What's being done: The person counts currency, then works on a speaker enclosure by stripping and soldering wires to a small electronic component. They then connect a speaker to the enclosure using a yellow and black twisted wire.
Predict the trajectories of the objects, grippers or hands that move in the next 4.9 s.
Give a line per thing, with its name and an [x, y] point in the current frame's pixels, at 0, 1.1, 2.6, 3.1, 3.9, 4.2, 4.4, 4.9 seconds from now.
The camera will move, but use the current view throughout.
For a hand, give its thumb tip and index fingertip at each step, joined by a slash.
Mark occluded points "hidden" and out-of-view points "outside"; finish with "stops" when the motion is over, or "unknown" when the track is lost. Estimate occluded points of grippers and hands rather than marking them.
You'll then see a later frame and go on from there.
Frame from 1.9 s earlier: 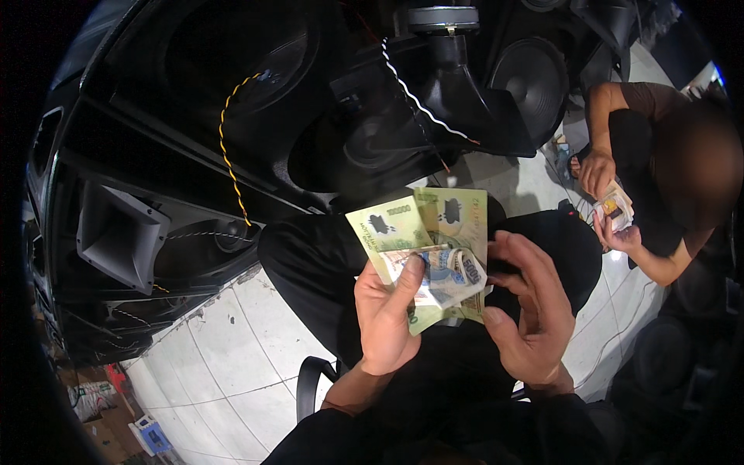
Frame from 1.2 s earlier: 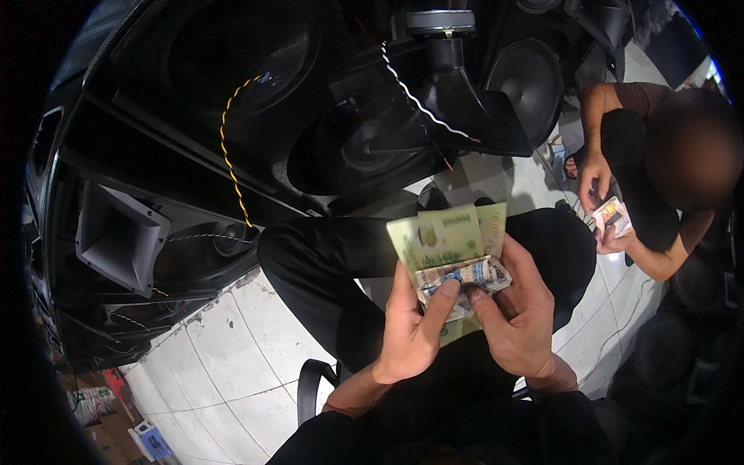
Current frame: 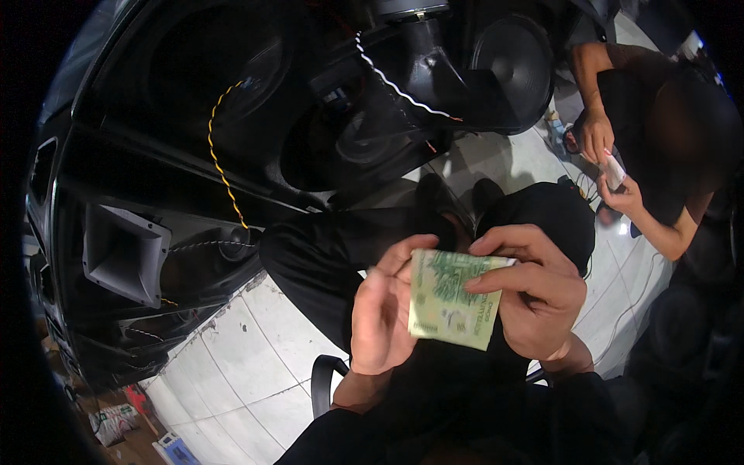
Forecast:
stack of green banknotes: [456, 298] [430, 281] [545, 298] hidden hidden hidden hidden hidden
left hand: [350, 268]/[430, 237] [413, 280]/[414, 253] [264, 258]/[242, 237] outside outside outside outside outside
right hand: [485, 280]/[469, 276] [439, 309]/[503, 193] [555, 307]/[551, 298] [506, 367]/[512, 374] [499, 350]/[491, 349] [516, 344]/[493, 340] [517, 340]/[488, 339] [513, 324]/[485, 327]

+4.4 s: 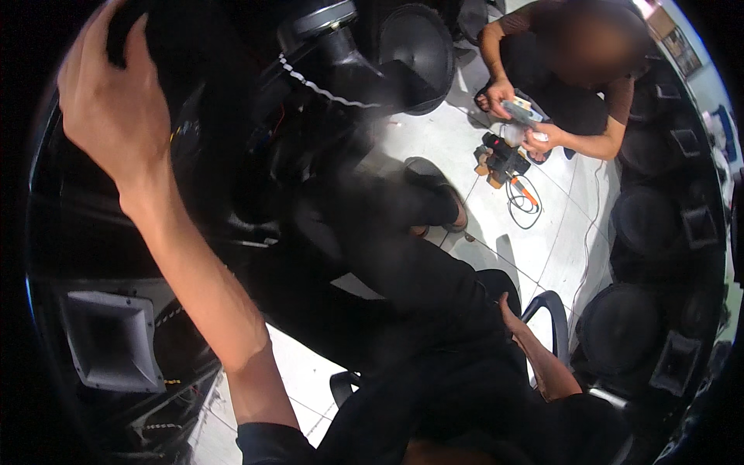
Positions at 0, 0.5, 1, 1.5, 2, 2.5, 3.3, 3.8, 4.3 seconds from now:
left hand: [138, 22]/[125, 4] [144, 17]/outside [143, 19]/outside [130, 34]/[123, 12] [132, 50]/[126, 20] [133, 51]/[125, 24] [134, 53]/[124, 24] [149, 31]/[135, 9] [141, 27]/[126, 8]
right hand: [502, 290]/[475, 302] [491, 278]/[468, 292] [488, 284]/[468, 295] [495, 296]/[494, 319] [483, 311]/[478, 286] [466, 303]/[461, 281] [466, 302]/[458, 293] [469, 273]/[463, 271] [513, 189]/[500, 186]

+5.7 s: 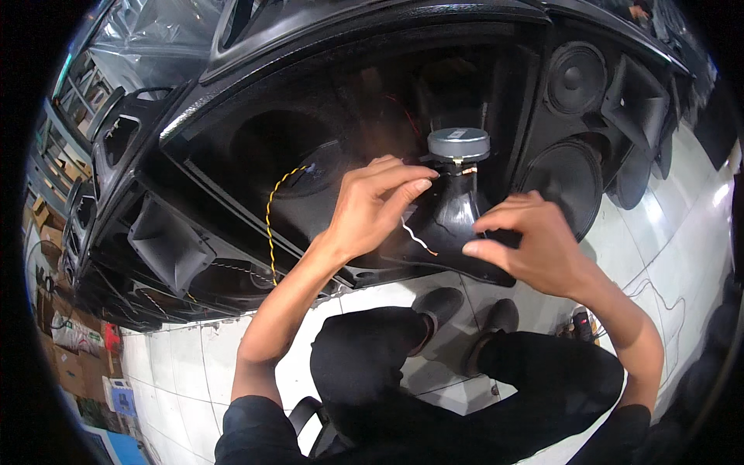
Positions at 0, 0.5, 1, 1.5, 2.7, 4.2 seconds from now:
black horn tweeter with silver driver: [458, 212] [458, 212] [458, 212] [458, 212] [468, 200] [460, 201]
white and black twisted wire: [409, 230] [435, 201] [437, 196] [442, 197] [462, 183] [455, 206]
left hand: [425, 186]/[427, 175] [427, 182]/[432, 173] [425, 171]/[429, 161] [426, 170]/[425, 161] [454, 148]/[447, 144] [461, 148]/[456, 142]
right hand: [478, 246]/[481, 233] [475, 188]/[472, 173] [474, 185]/[470, 175] [474, 180]/[476, 172] [486, 165]/[489, 162] [487, 168]/[482, 167]

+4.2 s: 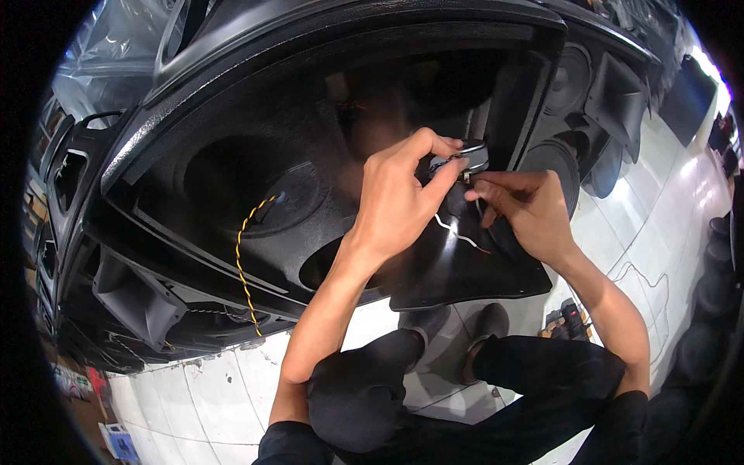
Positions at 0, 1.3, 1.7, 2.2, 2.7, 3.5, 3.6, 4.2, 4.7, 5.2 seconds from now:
white and black twisted wire: [446, 226] [444, 224] [445, 224] [446, 224] [448, 222] [447, 219] [444, 220] [438, 214] [440, 139] [426, 192]
left hand: [454, 164]/[449, 157] [455, 162]/[451, 153] [454, 162]/[449, 153] [454, 162]/[450, 153] [452, 161]/[447, 152] [454, 158]/[449, 152] [454, 157]/[447, 150] [454, 156]/[452, 145] [421, 125]/[432, 112] [410, 148]/[416, 126]
right hand: [483, 184]/[475, 182] [477, 191]/[475, 186] [472, 179]/[463, 187] [469, 187]/[467, 183] [470, 189]/[466, 184] [465, 194]/[472, 185] [461, 192]/[470, 183] [484, 197]/[487, 186] [485, 167]/[478, 141] [497, 173]/[489, 145]

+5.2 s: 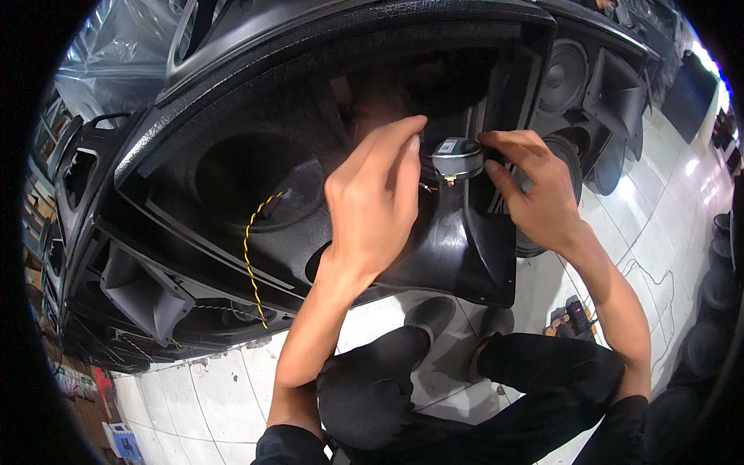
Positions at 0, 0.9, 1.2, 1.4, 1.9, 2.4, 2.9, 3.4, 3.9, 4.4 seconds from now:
white and black twisted wire: [425, 186] [409, 154] [412, 148] [415, 153] [420, 146] [419, 139] [421, 135] [413, 137] [414, 163] [411, 167]
left hand: [409, 145]/[414, 124] [436, 190]/[432, 150] [435, 189]/[438, 153] [434, 188]/[440, 156] [436, 183]/[439, 152] [438, 188]/[438, 155] [428, 178]/[440, 157] [433, 176]/[436, 155] [449, 204]/[446, 186] [454, 201]/[455, 186]
right hand: [495, 168]/[486, 142] [462, 186]/[451, 154] [464, 184]/[453, 150] [468, 184]/[457, 151] [465, 189]/[456, 152] stops

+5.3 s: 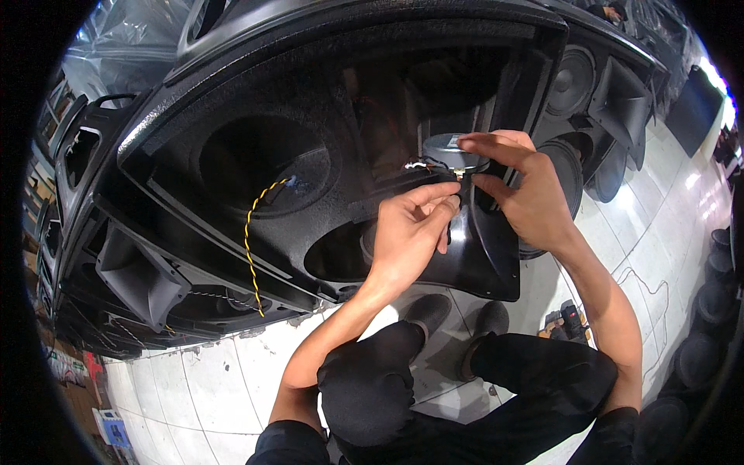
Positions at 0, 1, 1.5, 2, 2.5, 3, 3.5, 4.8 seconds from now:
black horn tweeter with silver driver: [465, 212] [453, 219] [451, 217] [454, 218] [448, 221] [447, 220] [461, 214] [466, 218]
white and black twisted wire: [418, 165] [422, 163] [422, 163] [422, 163] [422, 163] [422, 163] [422, 163] [447, 163]
left hand: [451, 204]/[455, 190] [405, 289]/[417, 246] [396, 285]/[411, 263] [425, 280]/[435, 260] [401, 271]/[417, 249] [406, 275]/[416, 251] [416, 259]/[432, 238] [456, 171]/[469, 130]
right hand: [482, 183]/[465, 148] [518, 305]/[501, 235] [534, 274]/[508, 246] [540, 245]/[517, 228] [543, 260]/[517, 235] [542, 260]/[516, 238] [548, 257]/[524, 236] [492, 181]/[489, 141]

